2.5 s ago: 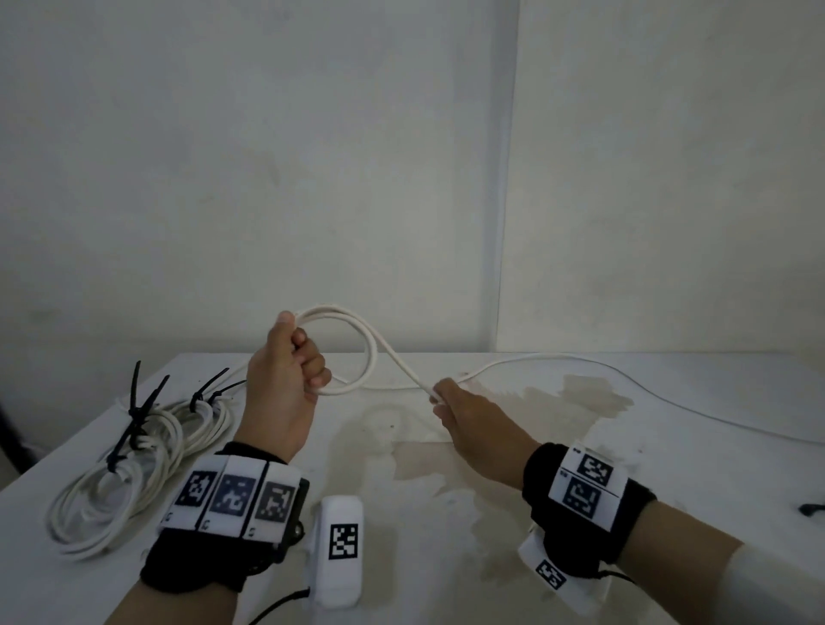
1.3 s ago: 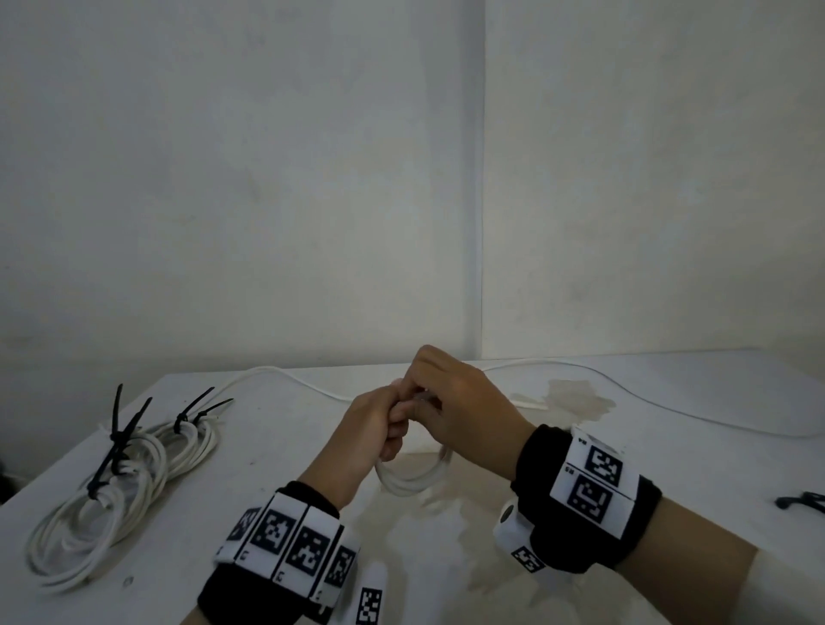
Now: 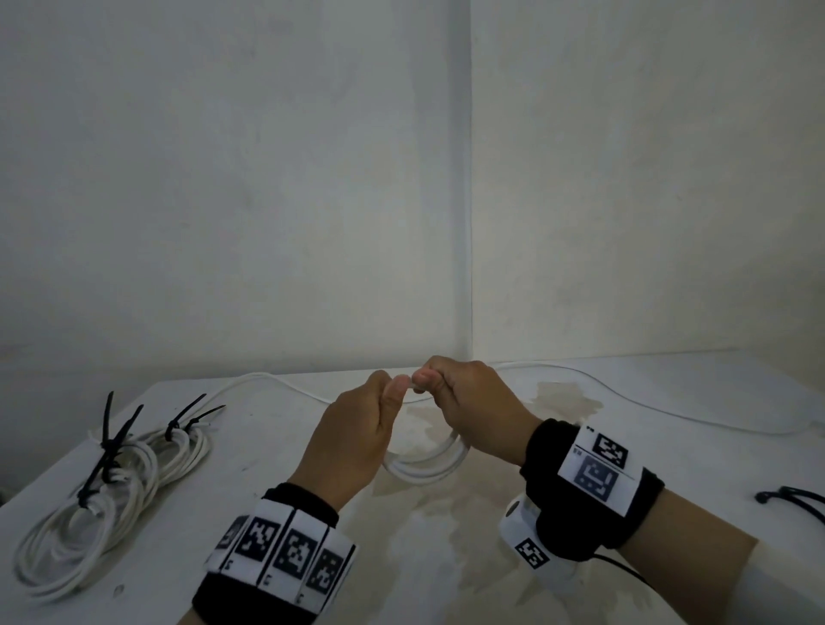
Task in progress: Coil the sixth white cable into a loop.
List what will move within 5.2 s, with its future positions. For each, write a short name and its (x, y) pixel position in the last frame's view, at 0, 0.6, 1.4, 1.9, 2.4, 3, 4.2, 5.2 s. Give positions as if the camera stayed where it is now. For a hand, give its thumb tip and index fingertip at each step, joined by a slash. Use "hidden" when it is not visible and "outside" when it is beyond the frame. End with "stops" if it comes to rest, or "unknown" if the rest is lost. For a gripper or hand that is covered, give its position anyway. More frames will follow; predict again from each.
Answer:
white cable: (425, 466) (440, 451) (444, 454) (431, 441) (429, 428) (427, 426) (436, 436) (434, 441)
left hand: (401, 382)/(398, 403) (397, 360)/(418, 396) (421, 369)/(415, 410) (403, 371)/(391, 408) (398, 360)/(390, 407) (397, 360)/(392, 410) (383, 384)/(413, 423) (408, 372)/(405, 413)
right hand: (412, 368)/(416, 387) (425, 358)/(428, 403) (419, 355)/(428, 387) (438, 370)/(432, 373) (427, 396)/(418, 387) (430, 394)/(420, 393) (443, 400)/(432, 410) (445, 394)/(426, 401)

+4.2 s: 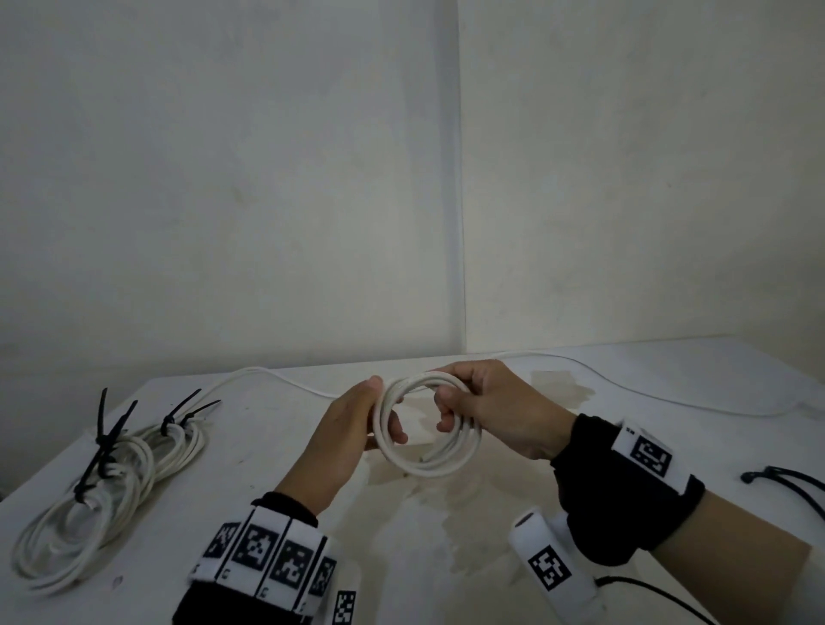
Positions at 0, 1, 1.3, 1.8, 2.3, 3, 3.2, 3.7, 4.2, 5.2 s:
white cable: (427, 424) (424, 429) (430, 425) (424, 427) (435, 424) (466, 439) (477, 445) (504, 444) (546, 433) (611, 448)
black zip tie: (793, 474) (793, 474) (793, 474) (793, 474) (793, 474) (793, 474) (793, 474) (793, 474) (793, 474) outside
left hand: (374, 373)/(405, 412) (398, 362)/(396, 402) (419, 374)/(405, 404) (417, 384)/(388, 412) (413, 375)/(404, 415) (431, 369)/(455, 433) (466, 375)/(494, 406) (474, 384)/(501, 421) (521, 374)/(524, 413) (579, 389)/(583, 426)
right hand: (433, 389)/(422, 398) (434, 382)/(416, 389) (440, 369)/(429, 392) (426, 401)/(424, 401) (438, 364)/(434, 387) (451, 357)/(468, 390) (464, 350)/(463, 382) (495, 353)/(504, 416) (555, 355)/(556, 413) (709, 437)/(722, 447)

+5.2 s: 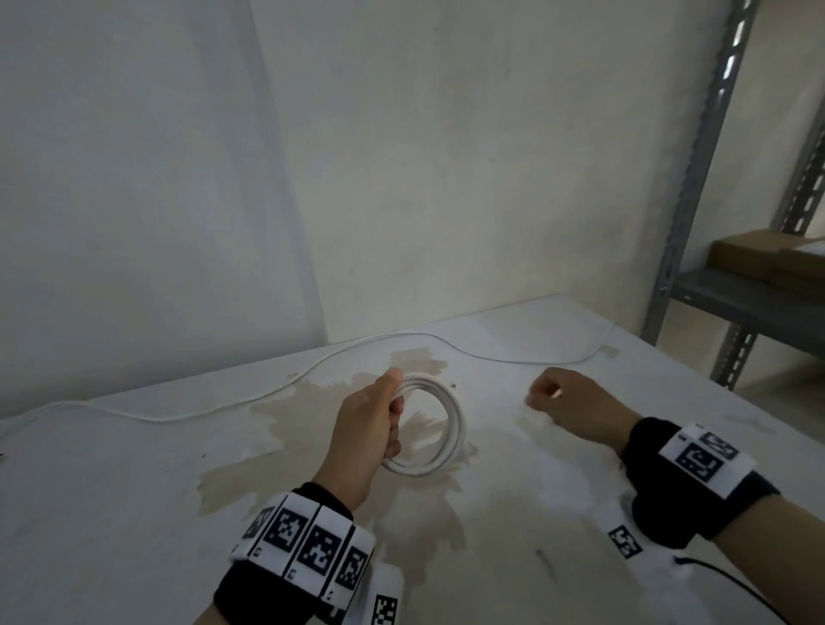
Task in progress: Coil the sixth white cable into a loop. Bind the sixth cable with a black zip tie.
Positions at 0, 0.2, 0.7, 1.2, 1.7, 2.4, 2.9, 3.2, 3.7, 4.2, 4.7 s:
white cable: (425, 425) (427, 419) (410, 421) (346, 424) (294, 445) (276, 443) (285, 462) (289, 463) (280, 465) (272, 474) (268, 469)
black zip tie: (617, 446) (623, 449) (589, 390) (387, 420) (266, 443) (184, 427) (214, 428) (218, 427) (210, 428) (203, 431) (177, 421)
left hand: (397, 372)/(397, 410) (399, 369)/(400, 402) (382, 370)/(384, 405) (310, 375)/(321, 414) (263, 397)/(276, 441) (229, 385)/(268, 399) (241, 383)/(279, 409) (244, 383)/(268, 417) (239, 380)/(264, 416) (243, 378)/(262, 416) (230, 388)/(262, 398)
right hand: (522, 393)/(533, 399) (584, 415)/(597, 414) (553, 422)/(545, 423) (381, 397)/(377, 394) (297, 423)/(321, 415) (243, 429)/(225, 441) (257, 410)/(262, 436) (261, 411)/(269, 445) (253, 410)/(261, 441) (242, 394)/(247, 426) (249, 394)/(241, 412)

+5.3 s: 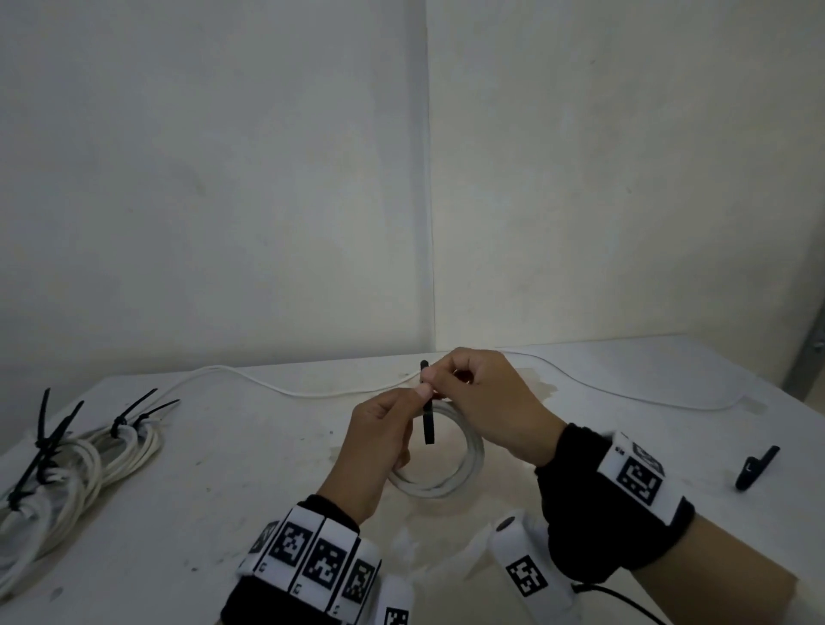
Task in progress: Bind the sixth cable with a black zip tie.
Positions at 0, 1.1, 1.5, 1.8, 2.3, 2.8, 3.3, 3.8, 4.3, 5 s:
white cable: (438, 454) (452, 455) (454, 459) (450, 466) (448, 465) (418, 446) (386, 441) (328, 444) (265, 466) (36, 554)
black zip tie: (428, 406) (443, 358) (445, 361) (448, 366) (447, 365) (410, 371) (401, 372) (340, 376) (279, 400) (78, 469)
left hand: (425, 385)/(434, 424) (442, 380)/(434, 415) (440, 379)/(433, 422) (444, 388)/(435, 426) (444, 392)/(434, 427) (389, 369)/(414, 401) (339, 395)/(359, 422) (265, 412)/(294, 439) (202, 444)/(215, 453) outside
right hand: (420, 365)/(423, 384) (438, 329)/(445, 348) (428, 351)/(442, 358) (433, 352)/(444, 360) (430, 363)/(435, 372) (418, 384)/(420, 418) (394, 386)/(385, 418) (342, 402)/(327, 427) (279, 429)/(279, 396) (247, 444)/(266, 428)

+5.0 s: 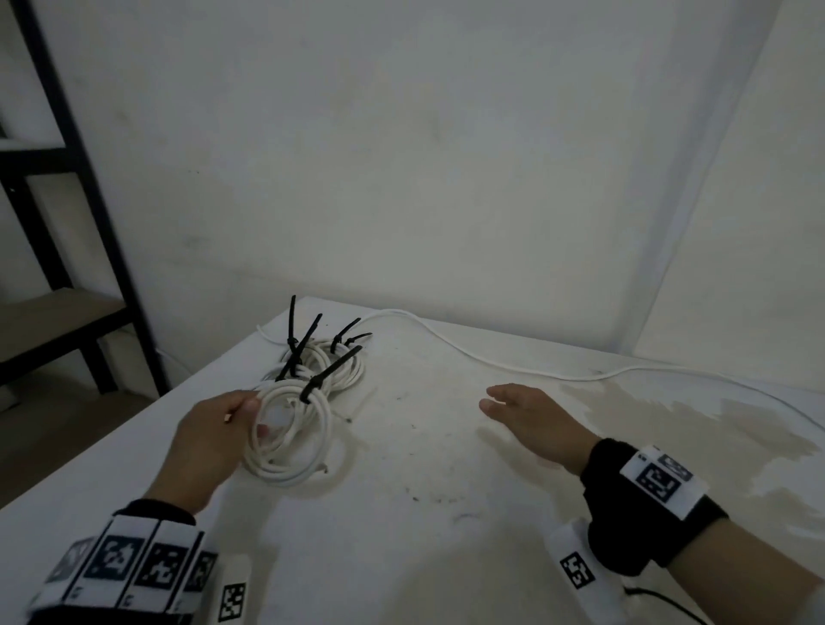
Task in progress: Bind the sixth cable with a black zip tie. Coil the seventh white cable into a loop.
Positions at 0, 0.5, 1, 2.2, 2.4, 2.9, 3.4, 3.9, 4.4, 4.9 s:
white cable: (289, 433) (250, 443) (238, 431) stops
black zip tie: (329, 374) (290, 389) (284, 384) stops
white cable: (567, 378) (567, 378) (567, 378) (492, 380) (521, 348) (605, 343) (585, 294) (579, 316) (582, 324) (510, 318)
left hand: (252, 397)/(274, 403) (218, 406)/(219, 415) (279, 367)/(275, 358) (502, 351)/(496, 338) (499, 335)/(494, 344) (510, 349)/(501, 347) (558, 298)/(570, 321) (551, 316)/(582, 327) (524, 368)/(534, 390) (489, 314)/(485, 318)
right hand: (477, 399)/(482, 387) (480, 392)/(490, 387) (506, 395)/(520, 386) (548, 340)/(545, 353) (610, 307)/(605, 327) (769, 296)/(751, 301) (683, 347)/(700, 317) (742, 347)/(719, 348) (805, 311)/(790, 313) (661, 408)/(652, 397)

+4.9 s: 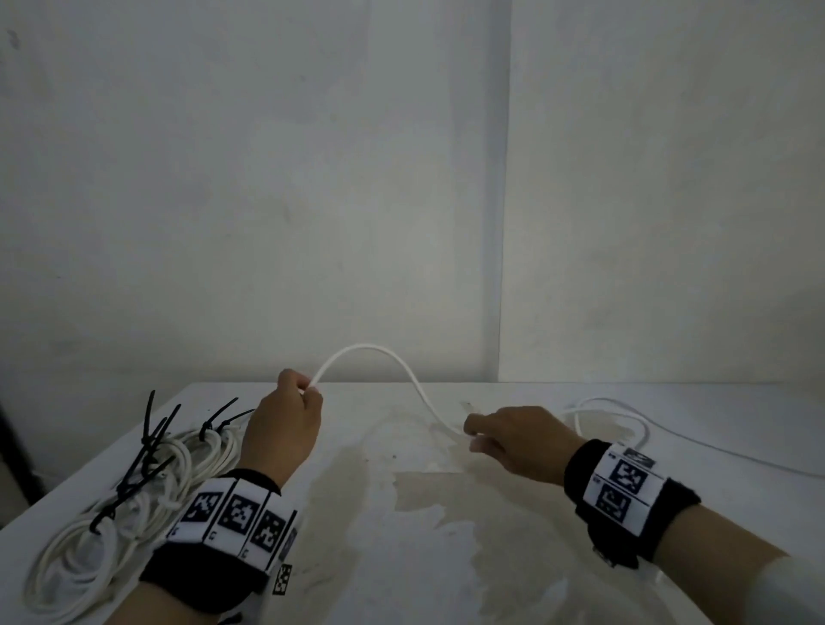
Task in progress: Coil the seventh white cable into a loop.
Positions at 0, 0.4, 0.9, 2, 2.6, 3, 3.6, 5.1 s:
white cable: (402, 365) (431, 370) (426, 459) (460, 443) (455, 458) (444, 455) (461, 443) (457, 455)
left hand: (309, 382)/(308, 385) (304, 418)/(308, 418) (345, 420)/(356, 415) (434, 405)/(433, 413) (443, 412)/(449, 423) (436, 409)/(435, 418) (407, 420)/(427, 422) (408, 411)/(439, 418)
right hand: (470, 434)/(471, 424) (511, 341)/(498, 346) (437, 431)/(441, 435) (445, 384)/(456, 404) (447, 395)/(459, 427) (452, 405)/(449, 432) (470, 396)/(471, 425) (458, 402)/(451, 427)

